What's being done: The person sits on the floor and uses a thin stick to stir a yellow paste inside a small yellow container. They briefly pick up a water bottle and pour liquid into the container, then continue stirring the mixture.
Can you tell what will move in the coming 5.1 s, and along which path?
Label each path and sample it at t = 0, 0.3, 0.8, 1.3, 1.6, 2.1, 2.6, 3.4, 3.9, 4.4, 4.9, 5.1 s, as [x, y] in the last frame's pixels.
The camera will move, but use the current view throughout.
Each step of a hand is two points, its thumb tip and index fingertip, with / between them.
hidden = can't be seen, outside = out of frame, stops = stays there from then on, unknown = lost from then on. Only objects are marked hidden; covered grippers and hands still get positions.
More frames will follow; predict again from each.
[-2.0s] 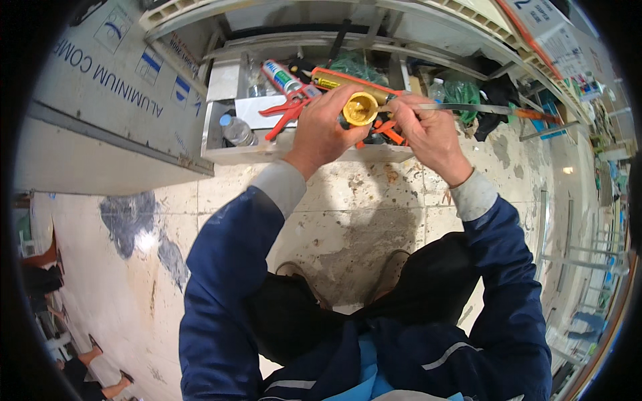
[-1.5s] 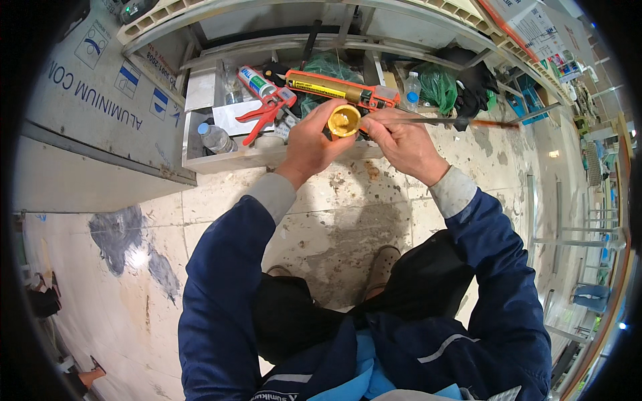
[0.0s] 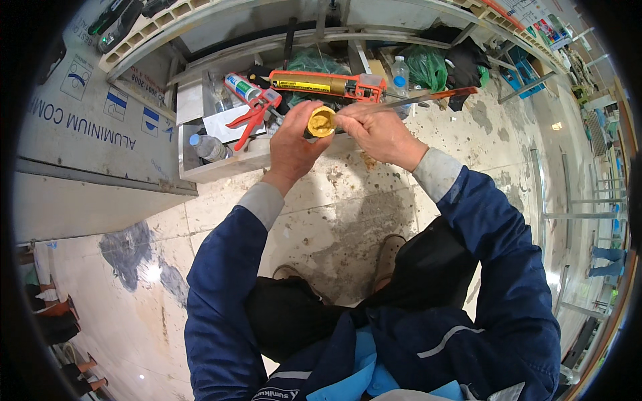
small yellow paste container: [321, 122] [323, 125] [320, 125] [325, 132] [317, 123] [316, 123] [317, 125] [306, 118] [299, 119] [300, 120] [298, 120] [291, 116]
thin metal stick with orange end: [403, 103] [398, 97] [387, 105] [388, 111] [404, 117] [387, 94] [391, 125] [408, 114] [400, 103] [396, 97] [396, 96] [402, 109]
left hand: [330, 136]/[322, 105] [329, 137]/[321, 107] [330, 136]/[318, 109] [333, 143]/[324, 117] [331, 134]/[315, 108] [329, 135]/[312, 107] [330, 140]/[323, 108] [322, 126]/[306, 101] [321, 125]/[303, 102] [321, 125]/[302, 101] [318, 124]/[302, 101] [313, 122]/[297, 98]
right hand: [339, 121]/[341, 122] [342, 121]/[344, 121] [338, 118]/[339, 117] [343, 123]/[348, 128] [342, 114]/[343, 111] [339, 107]/[336, 121] [333, 121]/[331, 117] [334, 112]/[337, 106] [338, 102]/[330, 123] [337, 98]/[335, 118] [337, 102]/[330, 120] [324, 114]/[316, 117]

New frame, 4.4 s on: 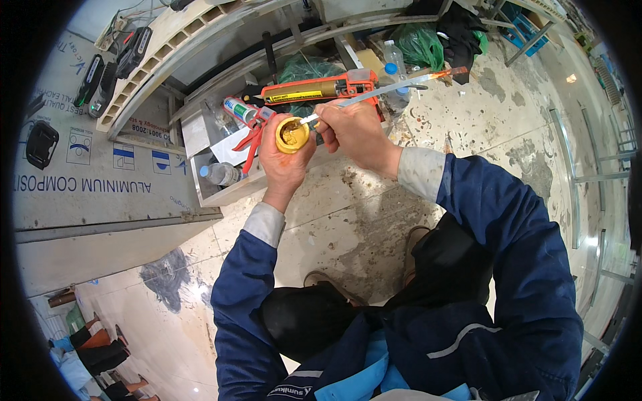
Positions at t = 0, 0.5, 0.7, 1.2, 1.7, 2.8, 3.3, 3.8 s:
small yellow paste container: [292, 135] [290, 136] [282, 134] [290, 136] [299, 138] [282, 129] [283, 124] [283, 135]
thin metal stick with orange end: [379, 91] [379, 90] [386, 104] [405, 116] [371, 78] [372, 100] [389, 95] [383, 104]
left hand: [314, 135]/[290, 116] [311, 135]/[289, 117] [305, 135]/[283, 115] [313, 140]/[292, 116] [317, 144]/[301, 121] [305, 128]/[277, 113] [309, 134]/[276, 109] [308, 136]/[280, 116]
right hand: [319, 107]/[322, 128] [320, 111]/[318, 131] [305, 129]/[302, 133] [315, 126]/[317, 127] [325, 125]/[330, 140] [311, 108]/[308, 128] [318, 110]/[320, 121] [310, 118]/[309, 134]

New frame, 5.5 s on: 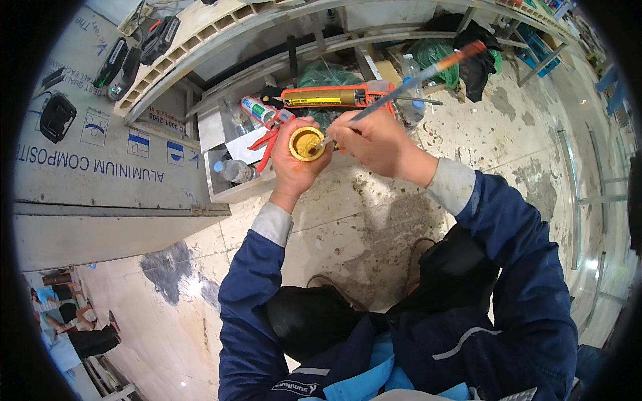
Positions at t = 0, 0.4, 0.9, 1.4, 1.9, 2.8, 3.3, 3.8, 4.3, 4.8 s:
small yellow paste container: [307, 144] [310, 139] [314, 140] [320, 143] [317, 140] [323, 130] [319, 138] [318, 139] [321, 143] [324, 143]
thin metal stick with orange end: [397, 92] [400, 95] [397, 102] [395, 97] [408, 101] [397, 106] [402, 85] [407, 110] [396, 109] [391, 116]
left hand: [333, 145]/[309, 123] [335, 142]/[313, 122] [332, 143]/[316, 124] [333, 150]/[321, 127] [329, 146]/[318, 126] [334, 140]/[316, 121] [332, 146]/[316, 125] [326, 145]/[315, 128] [332, 149]/[319, 130] [333, 152]/[322, 132]
right hand: [332, 134]/[339, 143] [331, 124]/[335, 132] [333, 126]/[340, 133] [336, 133]/[336, 134] [351, 133]/[350, 136] [355, 123]/[353, 128] [355, 107]/[350, 115] [347, 133]/[345, 137] [337, 136]/[336, 139] [336, 140]/[336, 142]

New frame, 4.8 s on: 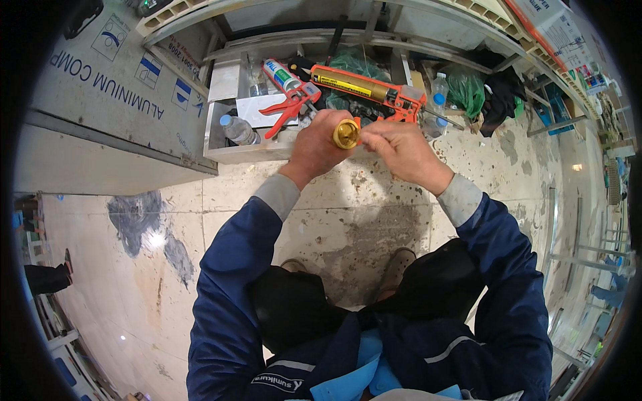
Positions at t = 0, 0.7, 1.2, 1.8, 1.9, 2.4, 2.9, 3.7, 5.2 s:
small yellow paste container: [346, 133] [346, 134] [352, 137] [350, 137] [351, 137] [347, 137] [353, 142] [353, 144] [346, 146]
thin metal stick with orange end: [426, 130] [436, 122] [449, 115] [446, 123] [442, 124] [430, 123] [442, 134] [441, 106] [429, 137]
left hand: [351, 144]/[348, 121] [355, 143]/[351, 120] [355, 150]/[354, 123] [355, 147]/[353, 124] [354, 149]/[352, 126] [354, 145]/[352, 122] [357, 152]/[357, 127] [353, 153]/[354, 129] [356, 157]/[354, 129]
right hand: [367, 134]/[363, 136] [368, 133]/[366, 142] [378, 124]/[374, 128] [376, 126]/[374, 129] [379, 130]/[378, 134] [368, 131]/[362, 139] [378, 139]/[377, 142] [385, 127]/[386, 138] [367, 149]/[368, 151]

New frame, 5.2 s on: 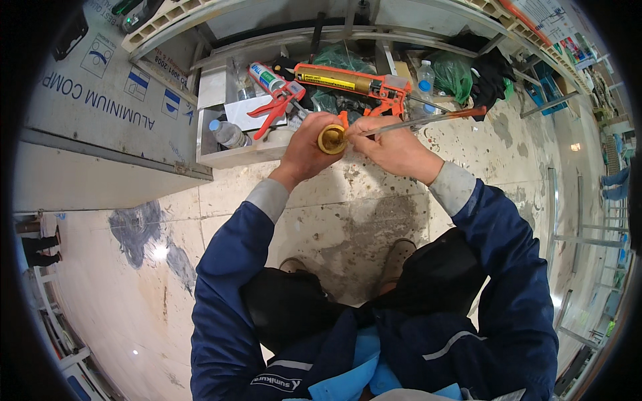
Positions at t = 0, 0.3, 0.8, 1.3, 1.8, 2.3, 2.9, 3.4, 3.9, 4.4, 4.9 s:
thin metal stick with orange end: [413, 122] [416, 135] [419, 126] [413, 133] [410, 131] [415, 125] [410, 114] [411, 133] [412, 119] [418, 122] [410, 136]
right hand: [351, 140]/[353, 142] [353, 134]/[353, 134] [357, 130]/[352, 127] [359, 144]/[354, 141] [360, 147]/[357, 142] [359, 146]/[357, 145] [353, 133]/[350, 134] [357, 135]/[355, 136] [352, 129]/[349, 135] [353, 141]/[351, 142] [358, 142]/[355, 140]

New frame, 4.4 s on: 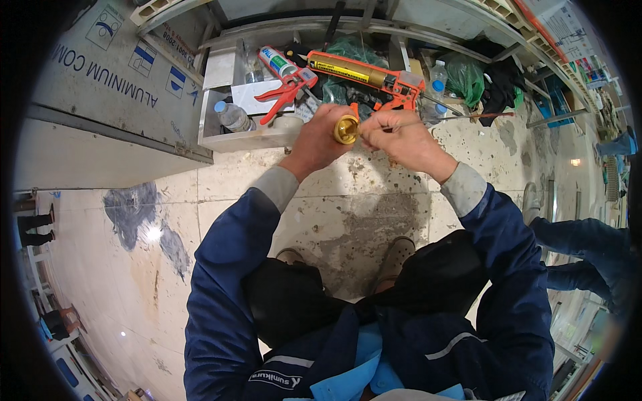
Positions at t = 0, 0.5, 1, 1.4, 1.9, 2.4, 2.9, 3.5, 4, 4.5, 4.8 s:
small yellow paste container: [346, 129] [349, 132] [360, 132] [356, 126] [360, 126] [318, 119] [307, 101] [305, 91] [309, 95] [311, 92] [315, 89]
thin metal stick with orange end: [433, 121] [423, 134] [427, 117] [426, 117] [424, 110] [375, 84] [359, 71] [353, 61] [352, 66] [357, 66] [361, 63]
left hand: [352, 140]/[352, 115] [353, 145]/[353, 121] [367, 146]/[362, 120] [362, 141]/[358, 118] [366, 140]/[361, 118] [330, 140]/[318, 115] [320, 116]/[303, 95] [321, 107]/[302, 84] [325, 108]/[308, 85] [327, 105]/[309, 83] [328, 102]/[313, 83]
right hand: [366, 134]/[363, 135] [370, 136]/[367, 133] [377, 129]/[375, 131] [386, 128]/[381, 128] [378, 119]/[374, 124] [345, 96]/[344, 102] [320, 73]/[323, 83] [330, 69]/[334, 85] [326, 72]/[331, 83] [339, 64]/[340, 76] [336, 71]/[337, 82]

